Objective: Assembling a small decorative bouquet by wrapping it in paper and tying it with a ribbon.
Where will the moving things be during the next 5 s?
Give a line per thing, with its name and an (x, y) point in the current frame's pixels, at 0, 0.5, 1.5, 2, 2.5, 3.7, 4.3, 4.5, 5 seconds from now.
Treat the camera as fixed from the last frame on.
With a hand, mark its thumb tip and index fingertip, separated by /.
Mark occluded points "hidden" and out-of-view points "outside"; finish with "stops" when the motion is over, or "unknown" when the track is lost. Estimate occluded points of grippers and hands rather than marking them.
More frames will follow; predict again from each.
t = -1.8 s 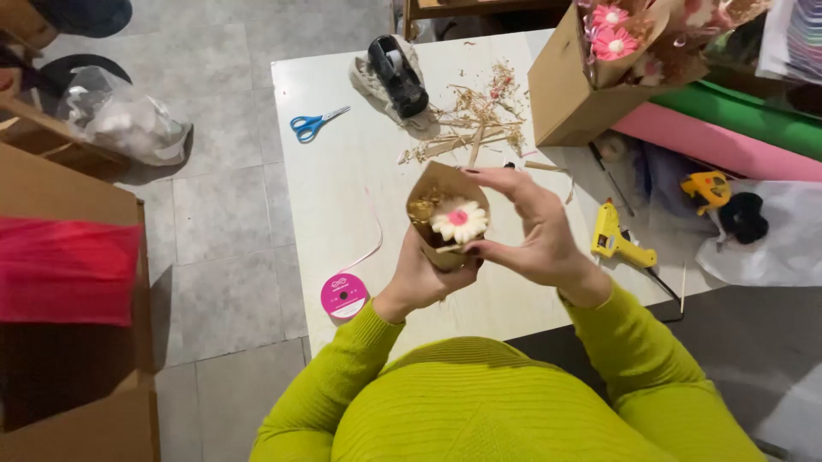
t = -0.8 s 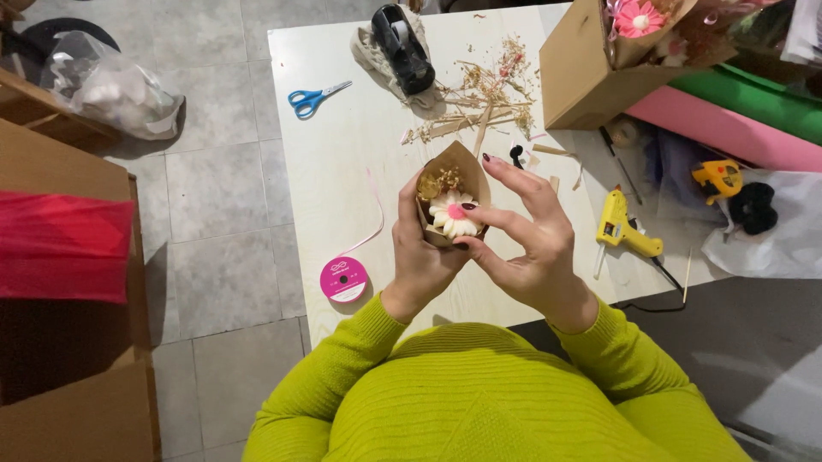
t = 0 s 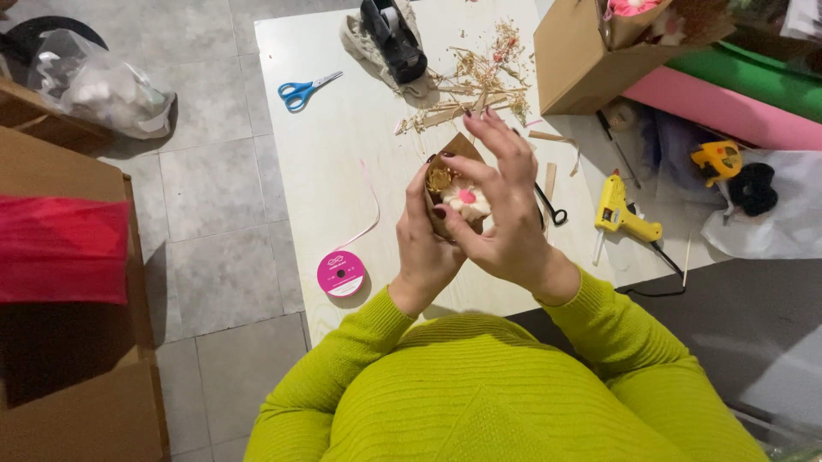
small flower bouquet in brown paper cone: (455, 190) (462, 208) (468, 212) (462, 211) (457, 190) (422, 192) (419, 202) (416, 206) (423, 216)
left hand: (486, 215)/(430, 160) (489, 228)/(438, 159) (458, 220)/(462, 184) (492, 236)/(456, 176) (482, 226)/(440, 166) (447, 188)/(411, 163) (430, 185)/(388, 170) (426, 182)/(371, 161) (327, 235)/(279, 204)
right hand: (447, 208)/(448, 165) (450, 186)/(469, 181) (457, 177)/(466, 176) (451, 183)/(460, 179) (447, 239)/(456, 235) (446, 250)/(455, 211) (437, 256)/(445, 223) (428, 252)/(434, 227) (426, 254)/(440, 223)

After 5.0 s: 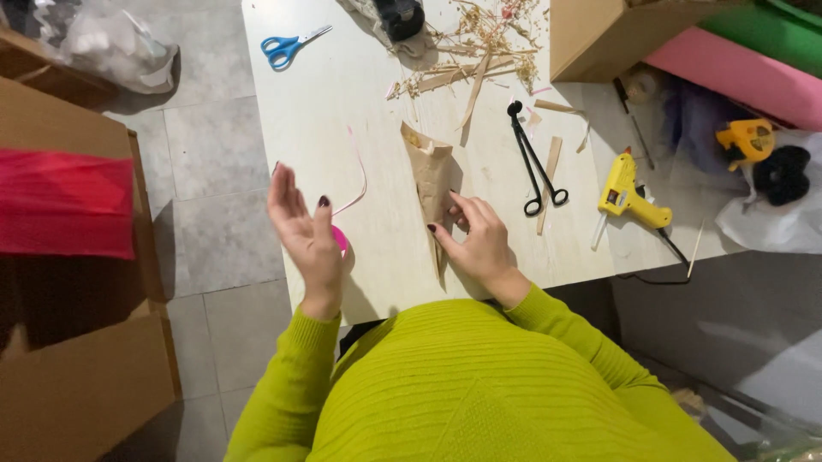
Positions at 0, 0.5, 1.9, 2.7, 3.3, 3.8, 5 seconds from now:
small flower bouquet in brown paper cone: (432, 186) (454, 187) (452, 204) (484, 240) stops
thin pink ribbon: (365, 184) (365, 184) (365, 184) (365, 184) (298, 257) (316, 237) (309, 360)
magenta ribbon spool: (337, 241) (337, 241) (337, 241) (337, 241) (285, 307) (282, 293) (340, 313)
left hand: (328, 203)/(278, 168) (440, 218)/(425, 192) (464, 207)/(452, 188) (379, 270)/(358, 249) (339, 306)/(315, 268) (317, 311)/(294, 263) (360, 284)/(373, 265)
right hand: (433, 226)/(450, 194) (447, 231)/(472, 194) (463, 263)/(470, 217) (495, 250)/(519, 202) (353, 241)/(352, 236) (356, 215)/(377, 216) (392, 282)/(401, 279)

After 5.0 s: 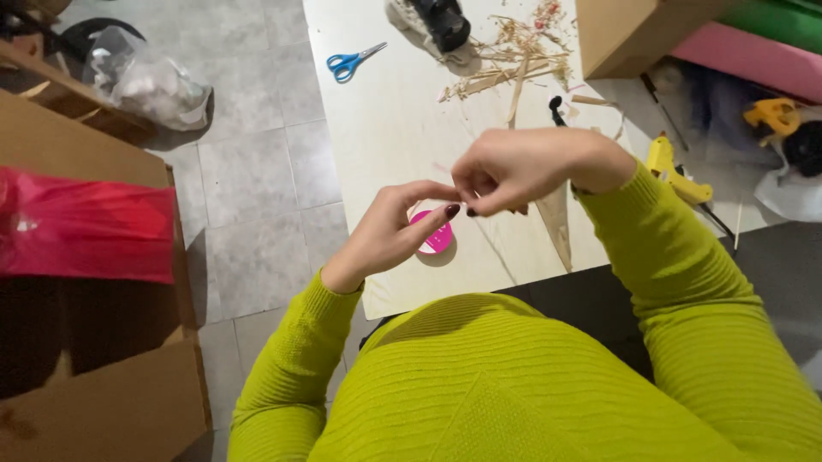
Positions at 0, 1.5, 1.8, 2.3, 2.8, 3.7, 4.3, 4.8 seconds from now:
thin pink ribbon: (462, 203) (465, 202) (461, 205) (458, 202) (458, 215) (450, 213) stops
left hand: (450, 209)/(459, 195) (443, 221)/(455, 217) (446, 212)/(454, 185) (435, 210)/(443, 189) (431, 239)/(444, 223) (438, 224)/(446, 209) (428, 222)/(433, 217) (426, 212)/(433, 210)
right hand: (475, 211)/(483, 210) (484, 187)/(479, 196) (468, 200)/(466, 217) (474, 197)/(457, 205) (480, 213)/(476, 216) (454, 214)/(453, 219) (473, 213)/(468, 224) (475, 200)/(470, 197)

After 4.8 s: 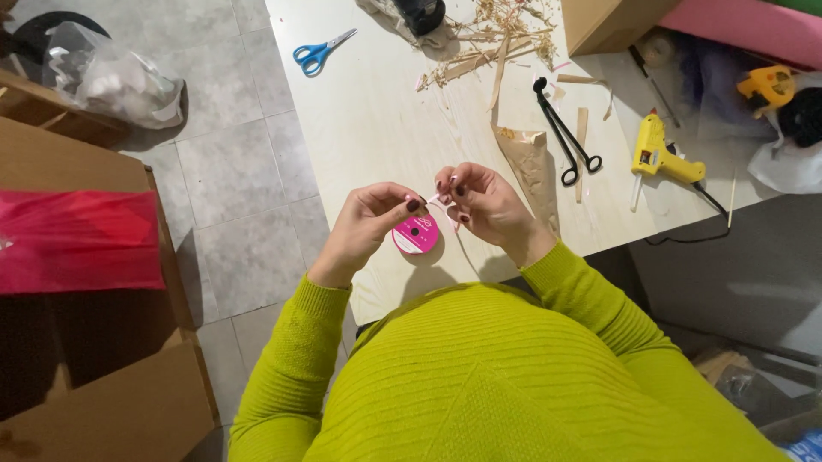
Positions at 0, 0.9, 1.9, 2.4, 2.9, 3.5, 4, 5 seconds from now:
left hand: (411, 205)/(419, 201) (428, 204)/(411, 176) (417, 213)/(414, 196) (412, 218)/(421, 196) (411, 219)/(417, 197) (413, 206)/(403, 185) (419, 210)/(403, 191) (420, 207)/(412, 192)
right hand: (461, 189)/(456, 186) (437, 204)/(428, 181) (435, 213)/(432, 206) (434, 220)/(439, 217) (439, 211)/(427, 202) (432, 202)/(420, 191) (430, 209)/(431, 208) (436, 204)/(435, 203)

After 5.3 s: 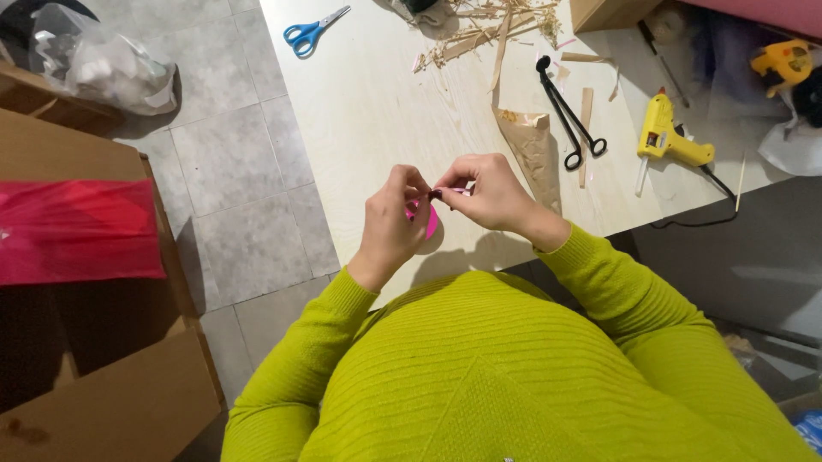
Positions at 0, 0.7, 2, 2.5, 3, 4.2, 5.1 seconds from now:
left hand: (425, 191)/(417, 178) (432, 201)/(441, 185) (427, 192)/(427, 181) (430, 186)/(417, 169) (419, 187)/(416, 163) (421, 182)/(408, 173) (422, 191)/(418, 168)
right hand: (441, 191)/(437, 188) (447, 178)/(446, 181) (447, 181)/(446, 178) (443, 186)/(444, 183) (445, 181)/(448, 181) (445, 173)/(438, 181) (447, 165)/(454, 177)

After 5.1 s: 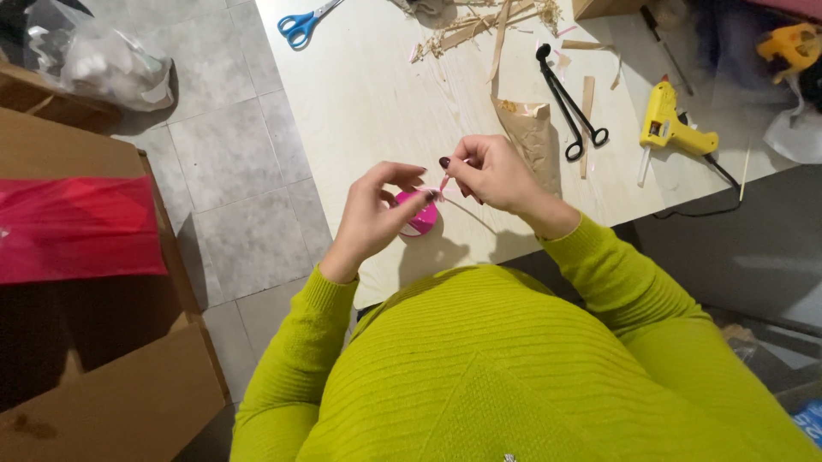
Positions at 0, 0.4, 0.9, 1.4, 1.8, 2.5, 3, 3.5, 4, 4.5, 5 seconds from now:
thin pink ribbon: (441, 189) (434, 183) (434, 183) (449, 196) (447, 200) (437, 196) (436, 194) (432, 191) (436, 186) (430, 178) (432, 173)
left hand: (421, 189)/(417, 166) (433, 203)/(439, 194) (426, 198)/(428, 182) (427, 197)/(439, 186) (434, 206)/(431, 199) (419, 193)/(424, 176) (424, 194)/(423, 190) (421, 201)/(422, 201) (413, 188)/(419, 186) (419, 189)/(407, 168) (422, 187)/(422, 176)
right hand: (446, 162)/(453, 175) (444, 146)/(453, 114) (446, 198)/(440, 189) (449, 200)/(443, 196) (452, 204)/(447, 202) (456, 202)/(449, 202) (455, 204)/(449, 202) (451, 197)/(448, 196) (453, 201)/(439, 184) (447, 186)/(445, 181) (439, 184)/(434, 168)

